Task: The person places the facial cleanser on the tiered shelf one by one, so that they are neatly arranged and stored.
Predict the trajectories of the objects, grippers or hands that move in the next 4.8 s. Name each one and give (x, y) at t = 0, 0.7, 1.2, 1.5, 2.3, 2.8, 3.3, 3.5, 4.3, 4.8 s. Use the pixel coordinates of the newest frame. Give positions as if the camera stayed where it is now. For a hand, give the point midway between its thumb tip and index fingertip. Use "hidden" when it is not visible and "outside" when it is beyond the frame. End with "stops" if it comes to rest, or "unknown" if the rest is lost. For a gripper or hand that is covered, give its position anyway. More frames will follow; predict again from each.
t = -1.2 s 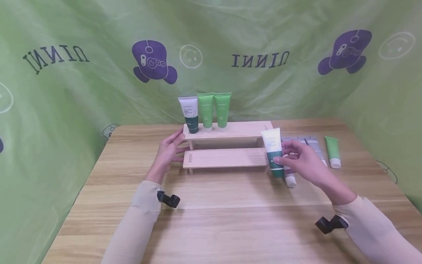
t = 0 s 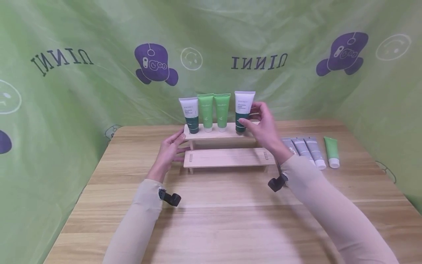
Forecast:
right hand: (245, 113) (241, 114) (241, 114) (243, 115) (268, 120) (285, 140) (291, 155) (290, 159) (290, 164) (290, 165)

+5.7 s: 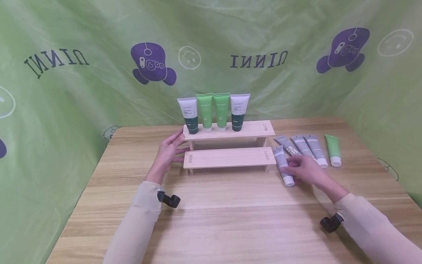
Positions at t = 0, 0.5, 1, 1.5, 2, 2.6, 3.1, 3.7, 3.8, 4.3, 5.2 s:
gray cleanser tube: (284, 166) (284, 167) (288, 166) (294, 149) (287, 125) (268, 111) (262, 110) (258, 111) stops
right hand: (284, 167) (285, 169) (291, 166) (297, 151) (290, 128) (271, 114) (264, 113) (260, 114) (260, 114) (258, 115) (287, 123)

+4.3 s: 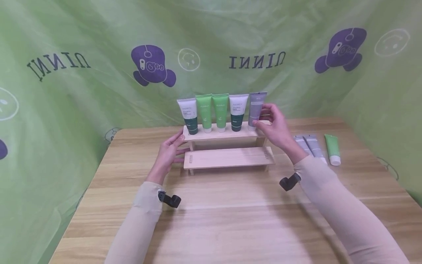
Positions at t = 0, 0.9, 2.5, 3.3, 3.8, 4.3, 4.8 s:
right hand: (257, 115) (286, 123) (337, 147) (336, 148) (332, 147) (331, 148) (332, 150)

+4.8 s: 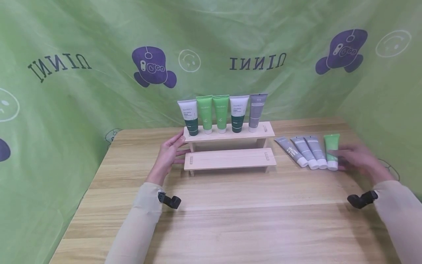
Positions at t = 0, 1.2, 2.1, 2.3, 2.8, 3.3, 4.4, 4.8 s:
light green cleanser tube: (332, 152) (298, 154) (230, 155) (216, 154) (200, 147) (197, 148) (194, 149) (194, 149)
right hand: (333, 152) (300, 154) (231, 156) (217, 155) (199, 149) (196, 148) (194, 152) (208, 156)

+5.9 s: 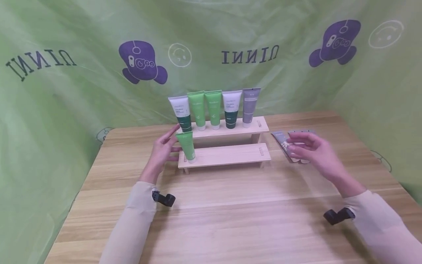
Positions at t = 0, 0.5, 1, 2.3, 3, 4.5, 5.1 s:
gray cleanser tube: (311, 146) (311, 146) (311, 146) (310, 146) (312, 146) (284, 142) (249, 144)
right hand: (292, 143) (326, 138) (323, 140) (312, 144) (314, 142) (286, 140) (252, 143)

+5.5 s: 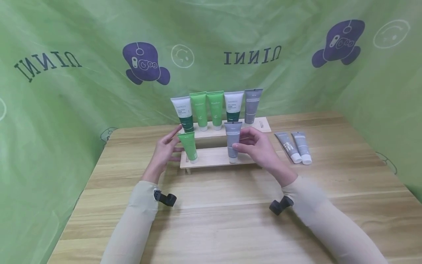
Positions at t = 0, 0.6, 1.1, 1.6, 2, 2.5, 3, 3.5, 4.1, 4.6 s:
gray cleanser tube: (233, 142) (213, 142) (212, 143) stops
right hand: (235, 140) (216, 141) (214, 142) (212, 143) (211, 144) (222, 146) (254, 151) (288, 153) (314, 147) (314, 145)

